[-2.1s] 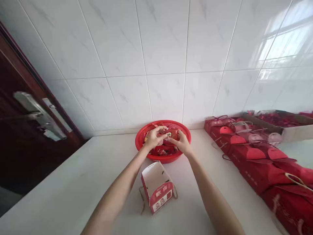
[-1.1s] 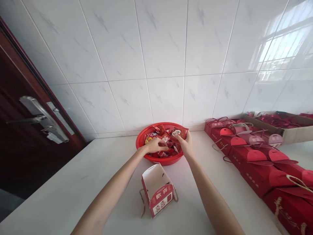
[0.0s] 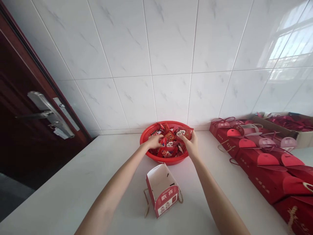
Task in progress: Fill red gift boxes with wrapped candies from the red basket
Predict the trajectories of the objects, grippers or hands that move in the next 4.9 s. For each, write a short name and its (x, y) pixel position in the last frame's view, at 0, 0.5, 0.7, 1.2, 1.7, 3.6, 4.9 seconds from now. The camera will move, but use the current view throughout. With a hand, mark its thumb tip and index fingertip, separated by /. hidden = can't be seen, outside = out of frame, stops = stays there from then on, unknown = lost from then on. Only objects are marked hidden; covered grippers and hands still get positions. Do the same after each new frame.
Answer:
red snack packet with large character: (169, 138) (166, 137) (167, 135) (165, 134) (172, 136) (179, 133) (180, 133)
left hand: (164, 148)/(165, 138) (167, 133)/(165, 134) (167, 134)/(168, 129) (166, 128)/(166, 125) (167, 133)/(168, 133) unknown

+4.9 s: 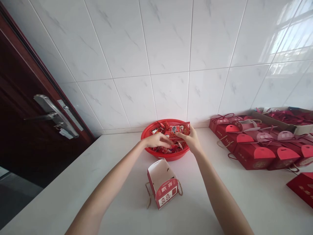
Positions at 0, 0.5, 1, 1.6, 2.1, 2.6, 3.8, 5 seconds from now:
red gift box with rope handles: (163, 183) (163, 183) (163, 183) (163, 183) (163, 183) (163, 184) (170, 172) (168, 173)
red snack packet with white emblem: hidden hidden hidden hidden hidden hidden (170, 153) (165, 159)
red snack packet with large character: (179, 129) (179, 129) (179, 129) (178, 129) (176, 131) hidden (166, 170) (165, 176)
small red wrapped candy: hidden hidden (171, 147) (165, 138) (155, 153) hidden hidden hidden
left hand: (169, 147)/(172, 146) (161, 149)/(165, 146) (168, 152)/(171, 152) (169, 145)/(170, 142) (160, 159)/(162, 157) (153, 173)/(160, 165) (162, 167)/(171, 161) (159, 169)/(169, 161)

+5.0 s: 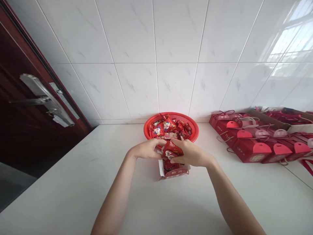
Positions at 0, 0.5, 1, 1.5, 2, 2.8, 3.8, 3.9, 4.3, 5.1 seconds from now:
red gift box with rope handles: (173, 164) (173, 164) (173, 164) (172, 164) (175, 165) (176, 171) stops
red snack packet with white emblem: (171, 151) (172, 146) (172, 157) (170, 164) (174, 169) hidden hidden hidden hidden hidden
left hand: (165, 160)/(175, 152) (164, 159)/(174, 152) (163, 160)/(175, 147) (163, 159)/(174, 146) (169, 158)/(176, 146) (170, 155)/(173, 149) (171, 163)/(175, 158) (171, 162)/(174, 158) (173, 163)/(174, 158) (172, 162)/(165, 151)
right hand: (172, 161)/(167, 150) (176, 149)/(172, 144) (176, 155)/(172, 152) (175, 162)/(178, 170) (174, 172)/(173, 175) (181, 183)/(178, 175) (184, 165)/(184, 160) (181, 165)/(183, 158) (186, 158)/(182, 156) (186, 163)/(185, 153)

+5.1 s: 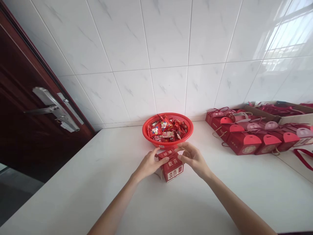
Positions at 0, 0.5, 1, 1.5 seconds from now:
red gift box with rope handles: (171, 165) (171, 164) (186, 165) (191, 168)
left hand: (168, 157)/(162, 148) (168, 140)/(172, 132) (183, 159)/(178, 139) (189, 160)/(186, 160)
right hand: (178, 155)/(178, 148) (175, 146)/(174, 140) (184, 147)/(181, 140) (188, 150)/(185, 142)

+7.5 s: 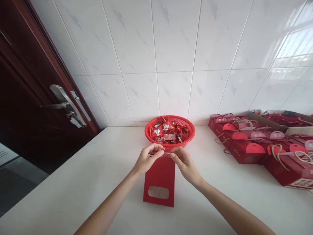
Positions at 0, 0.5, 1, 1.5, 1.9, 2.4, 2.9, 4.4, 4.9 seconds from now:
red gift box with oval window: (160, 180) (160, 165) stops
left hand: (164, 150)/(163, 150) (159, 144)/(157, 146) (164, 144)/(162, 146) (162, 137)/(162, 141) (152, 132)/(154, 137) (169, 128)/(167, 128) (167, 124)/(164, 128) (161, 120)/(160, 123) (161, 120)/(160, 122)
right hand: (171, 153)/(172, 156) (169, 138)/(169, 144) (172, 137)/(172, 140) (184, 126)/(183, 122) (176, 131)/(177, 127) (176, 126)/(176, 125) (176, 125)/(177, 123) (170, 124)/(175, 128) (178, 122)/(176, 121)

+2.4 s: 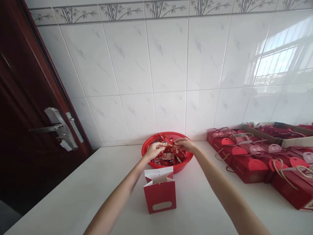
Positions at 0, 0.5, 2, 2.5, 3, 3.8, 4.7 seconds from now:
dark red wrapped candy: hidden hidden (168, 146) (174, 145) (173, 145) (172, 144) (175, 142)
left hand: (168, 148)/(166, 147) (165, 143)/(162, 147) (159, 139)/(159, 142) (159, 139)/(159, 141) (160, 140)/(159, 141) (165, 140)/(164, 144) (161, 139)/(163, 140)
right hand: (175, 145)/(175, 144) (175, 143)/(176, 140) (169, 142)/(174, 147) (177, 139)/(175, 138) (180, 159)/(179, 152) (168, 148)/(170, 140) (172, 143)/(174, 142)

